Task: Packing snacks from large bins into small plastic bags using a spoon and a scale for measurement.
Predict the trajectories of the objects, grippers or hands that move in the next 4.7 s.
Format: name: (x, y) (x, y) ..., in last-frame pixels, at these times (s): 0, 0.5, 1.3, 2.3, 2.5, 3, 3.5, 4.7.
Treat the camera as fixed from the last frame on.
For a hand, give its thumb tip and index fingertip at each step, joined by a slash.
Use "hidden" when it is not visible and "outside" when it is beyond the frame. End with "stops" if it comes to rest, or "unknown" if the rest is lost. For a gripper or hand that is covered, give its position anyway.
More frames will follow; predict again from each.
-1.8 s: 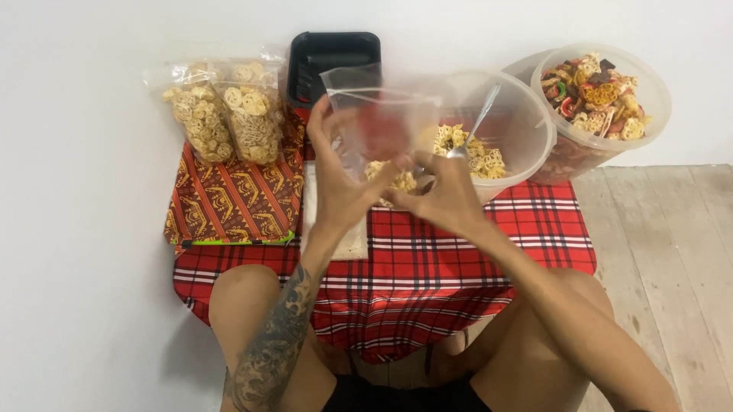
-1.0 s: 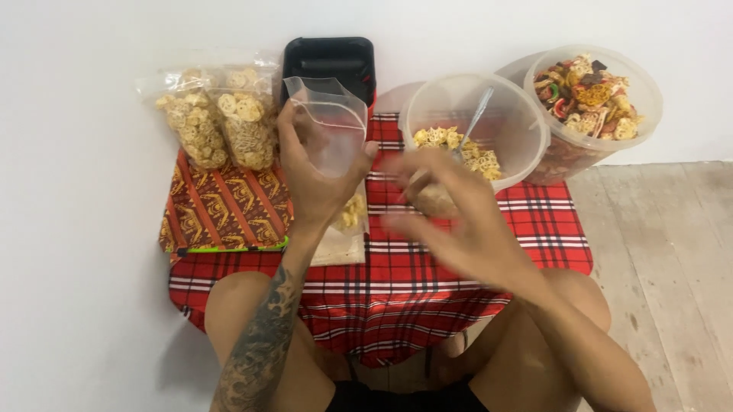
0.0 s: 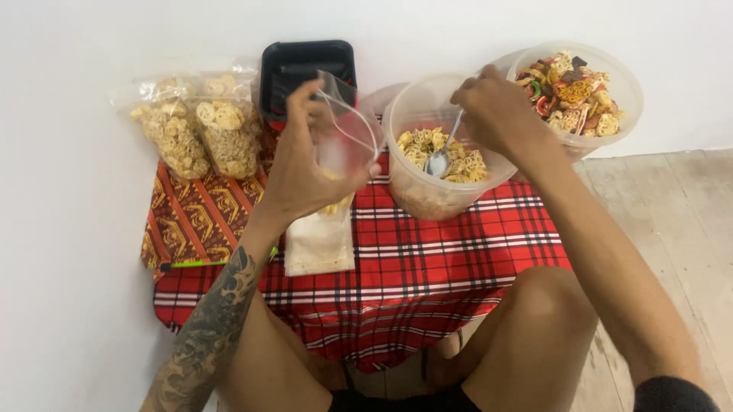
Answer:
clear zip bag, partly filled with snacks: (344, 143) (343, 158) (350, 166) (361, 175) (362, 175) (353, 171) (354, 169) (361, 176)
metal spoon: (450, 138) (447, 143) (445, 130) (473, 107) (422, 123) (457, 100) (465, 132) (459, 110)
left hand: (375, 170)/(320, 80) (369, 189)/(331, 106) (377, 196)/(341, 112) (387, 203)/(358, 125) (389, 204)/(359, 125) (379, 195)/(349, 115) (377, 199)/(351, 121) (383, 205)/(359, 126)
right hand: (471, 116)/(456, 100) (451, 130)/(453, 123) (466, 102)/(462, 122) (512, 78)/(498, 90) (454, 93)/(441, 107) (497, 71)/(483, 78) (481, 108)/(483, 116) (492, 82)/(481, 93)

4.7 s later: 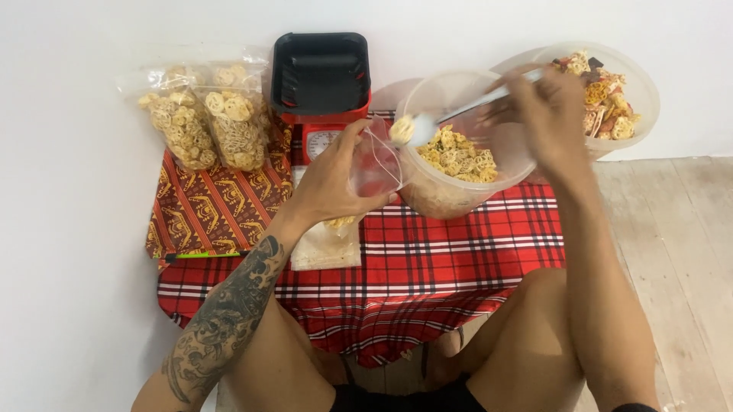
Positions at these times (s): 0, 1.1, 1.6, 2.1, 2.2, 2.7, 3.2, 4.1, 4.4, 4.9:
metal spoon: (472, 105) (466, 135) (468, 110) (488, 103) (463, 132) (459, 143) (492, 104) (452, 146) (456, 148) (469, 135)
right hand: (507, 77)/(496, 89) (490, 109)/(482, 127) (504, 84)/(490, 102) (523, 78)/(505, 96) (483, 112)/(480, 126) (483, 118)/(467, 128) (532, 78)/(516, 86) (468, 123)/(467, 140) (465, 130)/(463, 146) (497, 106)/(484, 121)

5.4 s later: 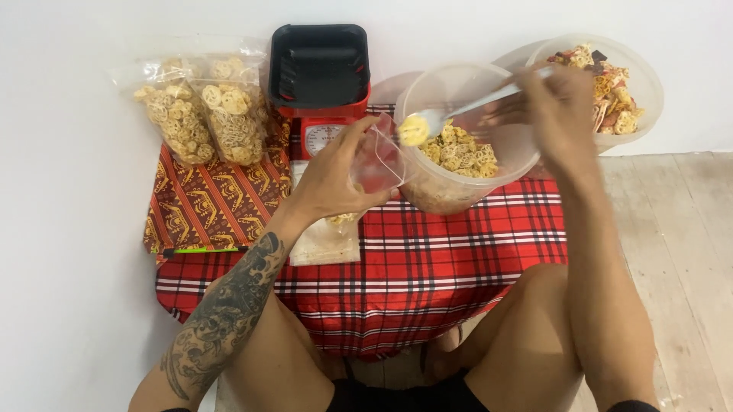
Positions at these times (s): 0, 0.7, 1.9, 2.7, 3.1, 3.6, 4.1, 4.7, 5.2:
metal spoon: (479, 103) (479, 111) (452, 142) (488, 105) (398, 133) (474, 116) (461, 140) (487, 111) (406, 130)
left hand: (392, 195)/(380, 117) (390, 185)/(366, 106) (390, 189)/(371, 114) (387, 194)/(368, 115) (397, 197)/(381, 119) (393, 186)/(370, 106) (389, 188)/(366, 111) (390, 195)/(369, 113) (396, 192)/(372, 113)
right hand: (518, 70)/(501, 88) (507, 79)/(504, 99) (464, 122)/(465, 134) (531, 76)/(512, 90) (415, 105)/(419, 120) (498, 84)/(501, 105) (467, 118)/(470, 130) (527, 82)/(513, 94) (425, 107)/(424, 120)

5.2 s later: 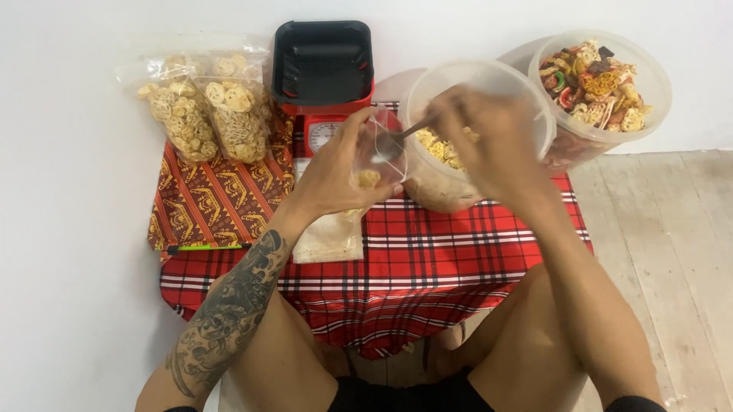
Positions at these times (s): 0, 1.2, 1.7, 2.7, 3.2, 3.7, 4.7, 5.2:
metal spoon: (412, 129) (484, 131) (469, 145) (411, 134) (469, 130) (472, 130) (412, 123) (460, 143)
right hand: (432, 106)/(430, 119) (505, 103)/(501, 120) (477, 120)/(479, 143) (424, 109)/(425, 128) (481, 110)/(485, 125) (493, 104)/(482, 116) (427, 101)/(434, 120) (473, 120)/(477, 135)

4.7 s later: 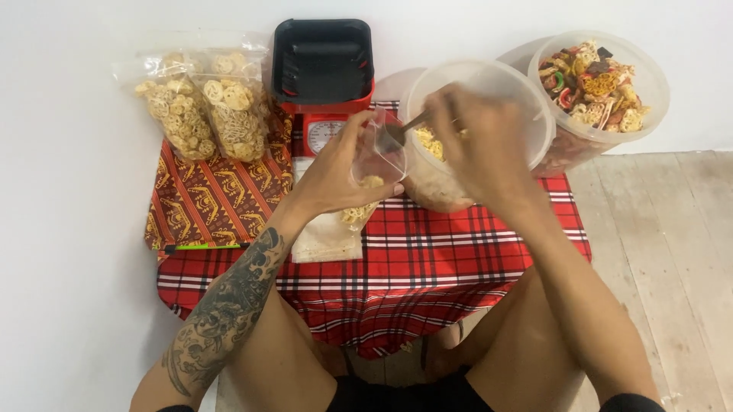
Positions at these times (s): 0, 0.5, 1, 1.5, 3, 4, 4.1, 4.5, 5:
metal spoon: (415, 121) (462, 142) (457, 146) (478, 127) (503, 80) (463, 149) (462, 146) (471, 133) (484, 106)
right hand: (430, 99)/(437, 119) (475, 119)/(478, 134) (462, 129)/(464, 148) (507, 101)/(495, 115) (556, 48)/(529, 67) (472, 136)/(471, 149) (470, 130)/(468, 146) (493, 107)/(485, 128) (524, 73)/(508, 89)

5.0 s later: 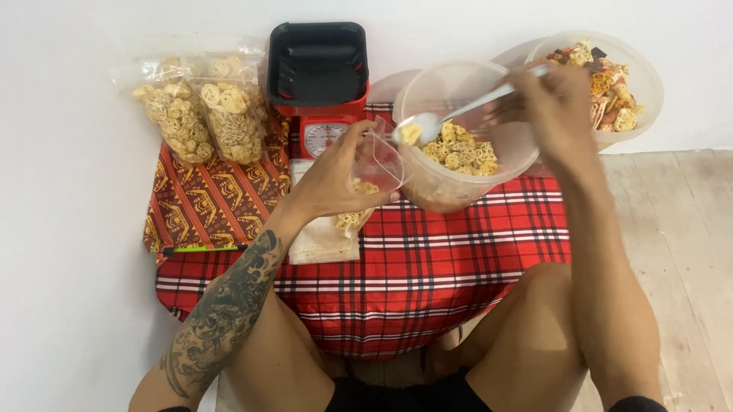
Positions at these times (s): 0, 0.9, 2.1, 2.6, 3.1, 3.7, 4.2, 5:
metal spoon: (475, 104) (455, 142) (459, 110) (484, 100) (459, 139) (487, 108) (415, 125) (440, 123)
right hand: (514, 71)/(499, 87) (460, 124)/(464, 133) (489, 80)/(475, 108) (519, 70)/(508, 92) (470, 115)/(468, 135) (526, 80)/(509, 93) (431, 103)/(424, 112) (461, 101)/(457, 116)

